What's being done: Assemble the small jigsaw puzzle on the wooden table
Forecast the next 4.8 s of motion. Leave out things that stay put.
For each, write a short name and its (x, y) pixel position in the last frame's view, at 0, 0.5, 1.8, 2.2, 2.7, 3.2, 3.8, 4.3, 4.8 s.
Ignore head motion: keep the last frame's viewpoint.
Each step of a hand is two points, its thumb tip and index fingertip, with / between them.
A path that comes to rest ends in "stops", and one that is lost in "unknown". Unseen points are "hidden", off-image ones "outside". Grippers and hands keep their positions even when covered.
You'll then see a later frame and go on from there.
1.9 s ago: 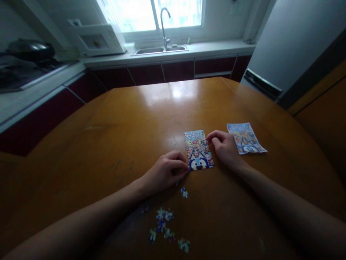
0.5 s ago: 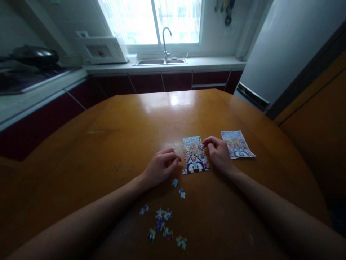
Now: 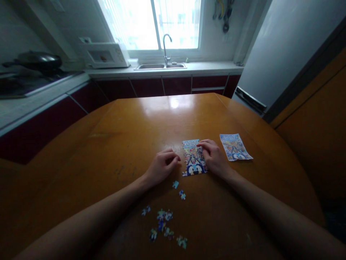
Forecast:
left hand: (178, 158)/(180, 163) (180, 161)/(180, 166) (174, 176)/(176, 178) (172, 199)/(170, 196) (164, 208)/(165, 210) (160, 231)/(163, 229) (165, 223)/(163, 228) (161, 221)/(164, 224) (161, 219)/(164, 224)
right hand: (203, 148)/(196, 147) (192, 148)/(188, 140) (199, 152)/(194, 148) (202, 150)/(198, 151) stops

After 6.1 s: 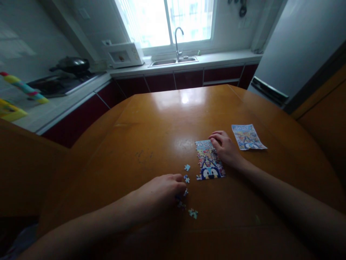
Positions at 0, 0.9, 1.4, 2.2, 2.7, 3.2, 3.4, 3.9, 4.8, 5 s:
left hand: (183, 203)/(186, 203) (200, 168)/(201, 169) (201, 170)/(199, 170) (201, 171)/(201, 171) (202, 172)/(201, 173) (198, 166)/(191, 173) (197, 170)/(194, 176) (199, 170)/(199, 174) (192, 144)/(183, 155) (193, 146)/(181, 154)

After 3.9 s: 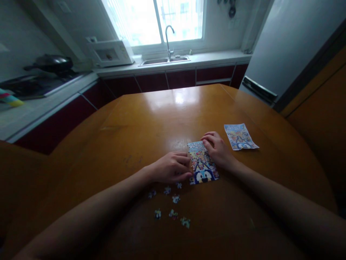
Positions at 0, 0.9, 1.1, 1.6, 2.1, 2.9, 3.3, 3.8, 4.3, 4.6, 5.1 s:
blue and purple patterned puzzle piece: (152, 194) (152, 194) (152, 194) (152, 194) (152, 194) (152, 194) (152, 194) (152, 194) (152, 194) (152, 194) (156, 188)
left hand: (191, 175)/(192, 179) (184, 148)/(174, 159) (185, 149)/(173, 159) (187, 152)/(174, 161) (188, 160)/(186, 170) (189, 167)/(181, 178) (188, 161)/(184, 173) (179, 142)/(179, 155) (183, 151)/(174, 160) (172, 171)/(171, 170) (152, 191)/(154, 187)

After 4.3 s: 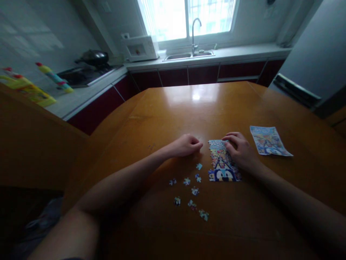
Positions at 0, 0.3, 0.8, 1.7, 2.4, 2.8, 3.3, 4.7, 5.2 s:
blue and purple patterned puzzle piece: (172, 182) (172, 182) (176, 177) (183, 167) (184, 165) (184, 161) (211, 162) (213, 166) (213, 166)
left hand: (204, 146)/(194, 153) (192, 163)/(190, 162) (173, 177)/(174, 174) (177, 167)/(183, 168) (180, 165)/(182, 169) (185, 161)/(186, 163) (212, 163)/(210, 165) (215, 167)/(216, 168) (215, 167)/(215, 167)

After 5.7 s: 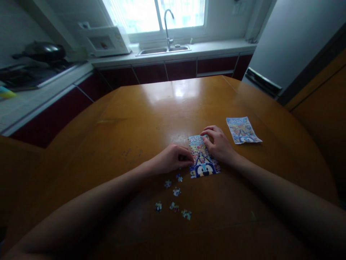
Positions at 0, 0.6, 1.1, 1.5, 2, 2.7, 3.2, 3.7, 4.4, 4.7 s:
left hand: (195, 165)/(196, 165) (194, 157)/(193, 161) (192, 164)/(187, 168) (193, 166)/(194, 168) (189, 162)/(183, 168) (192, 167)/(188, 171) (189, 155)/(188, 162) (180, 138)/(180, 149) (182, 140)/(178, 151) (184, 143)/(179, 152)

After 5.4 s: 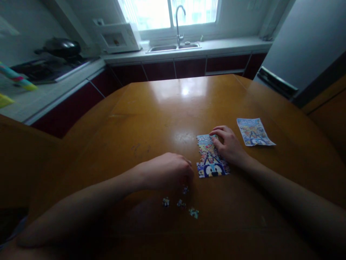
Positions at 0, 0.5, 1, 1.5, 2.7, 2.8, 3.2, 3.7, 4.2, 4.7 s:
pale multicolored puzzle piece: (185, 190) (185, 190) (195, 154) (199, 157) (200, 159) stops
left hand: (184, 183)/(188, 189) (182, 188)/(188, 193) (196, 154)/(198, 156) (199, 157)/(201, 155) (201, 158)/(203, 158) (202, 157)/(203, 158) (198, 158)/(201, 160) (197, 165)/(203, 167) (196, 158)/(197, 160) (197, 163)/(196, 165)
right hand: (213, 138)/(209, 136) (213, 137)/(209, 136) (213, 137)/(210, 136) (213, 137)/(209, 136) (213, 137)/(209, 136) (213, 137)/(209, 136) (213, 137)/(209, 136) (213, 137)/(209, 136) (213, 137)/(209, 136) (202, 156)/(199, 138)

